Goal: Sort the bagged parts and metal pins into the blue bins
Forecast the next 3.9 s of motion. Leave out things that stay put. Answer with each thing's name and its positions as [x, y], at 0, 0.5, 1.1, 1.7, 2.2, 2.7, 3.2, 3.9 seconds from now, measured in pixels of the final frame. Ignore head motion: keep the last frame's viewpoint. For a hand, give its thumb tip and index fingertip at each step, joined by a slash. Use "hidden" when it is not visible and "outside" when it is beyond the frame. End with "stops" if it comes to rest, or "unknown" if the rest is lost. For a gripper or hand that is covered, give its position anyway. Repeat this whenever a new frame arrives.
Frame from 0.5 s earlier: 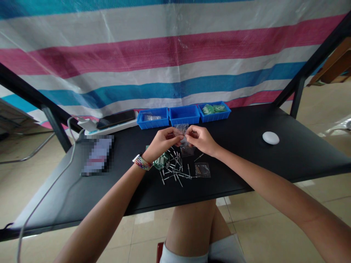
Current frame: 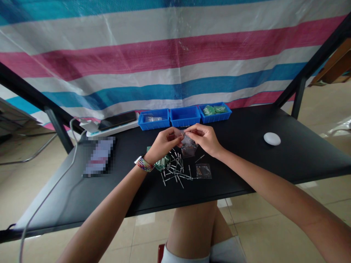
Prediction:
small clear parts bag: [184, 134] [182, 134] [155, 118] [156, 119] hidden hidden hidden hidden
small clear parts bag: hidden hidden hidden [185, 142] [186, 138] [185, 136] [184, 136] [182, 131]
left hand: [186, 138]/[182, 138] [177, 130]/[179, 135] [158, 121]/[155, 122] [159, 126]/[159, 125] [177, 131]/[177, 134] [183, 135]/[179, 137] [182, 133]/[178, 137] [182, 132]/[180, 138]
right hand: [185, 134]/[184, 134] [188, 134]/[183, 130] [190, 140]/[189, 136] [192, 146]/[186, 142] [190, 134]/[191, 133] [188, 133]/[190, 131] [186, 133]/[188, 133] [190, 132]/[185, 131]

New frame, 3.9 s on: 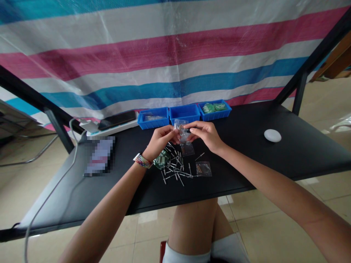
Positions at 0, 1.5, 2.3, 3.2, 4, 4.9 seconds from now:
small clear parts bag: hidden [185, 138] [183, 134] [183, 134] [183, 133] [153, 116]
left hand: [181, 130]/[179, 136] [168, 128]/[169, 127] [182, 131]/[178, 135] [183, 132]/[177, 135] [177, 128]/[177, 134] [156, 120]/[153, 119]
right hand: [189, 130]/[184, 129] [190, 139]/[184, 135] [185, 134]/[189, 133] [184, 133]/[186, 133] [188, 131]/[182, 128] [187, 145]/[179, 142]

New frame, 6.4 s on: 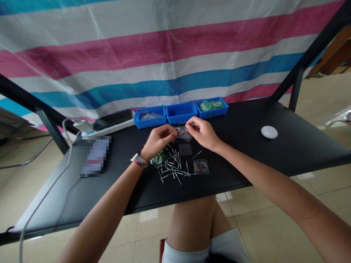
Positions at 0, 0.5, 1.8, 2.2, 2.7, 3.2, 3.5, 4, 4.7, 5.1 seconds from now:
small clear parts bag: [184, 133] [182, 134] [180, 133] [182, 134] [181, 131] [151, 115] [147, 117] hidden hidden hidden
small clear parts bag: hidden hidden hidden hidden hidden hidden hidden [187, 137] [186, 132] [181, 129]
left hand: [179, 133]/[177, 136] [178, 131]/[175, 135] [178, 131]/[173, 137] [174, 125]/[178, 140] [177, 128]/[175, 133] [151, 117]/[153, 121] [149, 118]/[147, 121] [149, 117]/[148, 112] [181, 133]/[180, 132] [178, 131]/[176, 135]
right hand: [186, 126]/[187, 129] [181, 130]/[183, 129] [181, 132]/[181, 131] [183, 129]/[180, 128] [188, 131]/[179, 128] [187, 139]/[183, 136] [187, 138]/[183, 137] [188, 131]/[186, 135] [185, 123]/[185, 125] [183, 127]/[183, 124]

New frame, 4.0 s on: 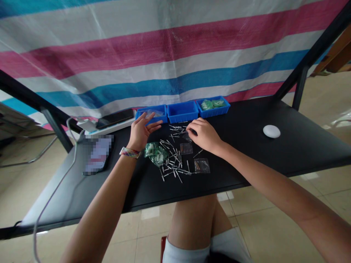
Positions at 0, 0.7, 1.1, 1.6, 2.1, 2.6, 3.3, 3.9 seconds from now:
small clear parts bag: [188, 137] [187, 131] [182, 128] [181, 130] [182, 131] [182, 131] [179, 127] [155, 114]
left hand: [150, 116]/[149, 112] [182, 132]/[181, 131] [179, 130]/[177, 134] [179, 128]/[175, 135] [180, 128]/[176, 134] [178, 125]/[176, 132] [178, 127]/[175, 129] [156, 119]/[154, 117]
right hand: [189, 130]/[187, 134] [186, 122]/[186, 124] [184, 126]/[184, 123] [181, 130]/[183, 131] [182, 129]/[183, 130] [184, 126]/[181, 125] [188, 129]/[181, 127] [192, 134]/[187, 133]

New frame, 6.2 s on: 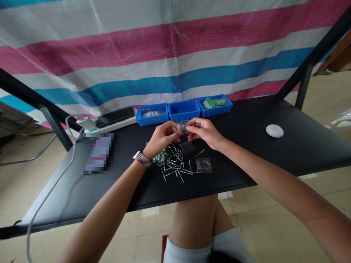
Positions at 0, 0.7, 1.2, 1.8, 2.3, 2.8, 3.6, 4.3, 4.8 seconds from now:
small clear parts bag: [183, 127] [183, 128] [182, 127] [182, 122] [181, 124] [156, 113] hidden hidden hidden
small clear parts bag: [187, 147] [187, 147] [187, 147] [187, 147] [187, 147] [187, 147] [188, 143] [185, 131] [183, 129]
left hand: [185, 133]/[181, 131] [187, 134]/[179, 136] [184, 133]/[178, 135] [177, 124]/[181, 131] [180, 128]/[178, 127] [159, 118]/[156, 118] [154, 121]/[154, 115] [159, 121]/[161, 116] [184, 134]/[182, 135]
right hand: [184, 129]/[187, 127] [184, 134]/[186, 129] [185, 129]/[183, 129] [188, 127]/[181, 122] [188, 130]/[180, 126] [188, 129]/[183, 130] [188, 145]/[182, 140] [186, 132]/[186, 129] [185, 128]/[184, 126]

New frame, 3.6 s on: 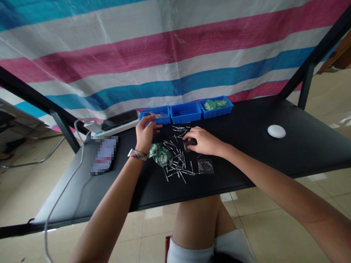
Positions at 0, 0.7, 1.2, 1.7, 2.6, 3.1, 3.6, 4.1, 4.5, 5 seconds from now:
small clear parts bag: [190, 144] [186, 133] [184, 131] [184, 130] [181, 128] [181, 125] [183, 127] stops
left hand: [156, 123]/[157, 117] [162, 123]/[163, 119] [186, 136]/[184, 136] [185, 134]/[183, 136] [179, 125]/[182, 138] [185, 133]/[183, 133] [187, 133]/[181, 137] [186, 134]/[181, 138] [179, 126]/[178, 137] [181, 129]/[180, 130]
right hand: [189, 146]/[184, 142] [188, 134]/[188, 130] [186, 130]/[185, 128] [188, 128]/[184, 127] [187, 127]/[185, 126] [190, 129]/[183, 123] [184, 135]/[183, 120] [185, 136]/[184, 125] [185, 133]/[186, 130] [189, 130]/[184, 131]

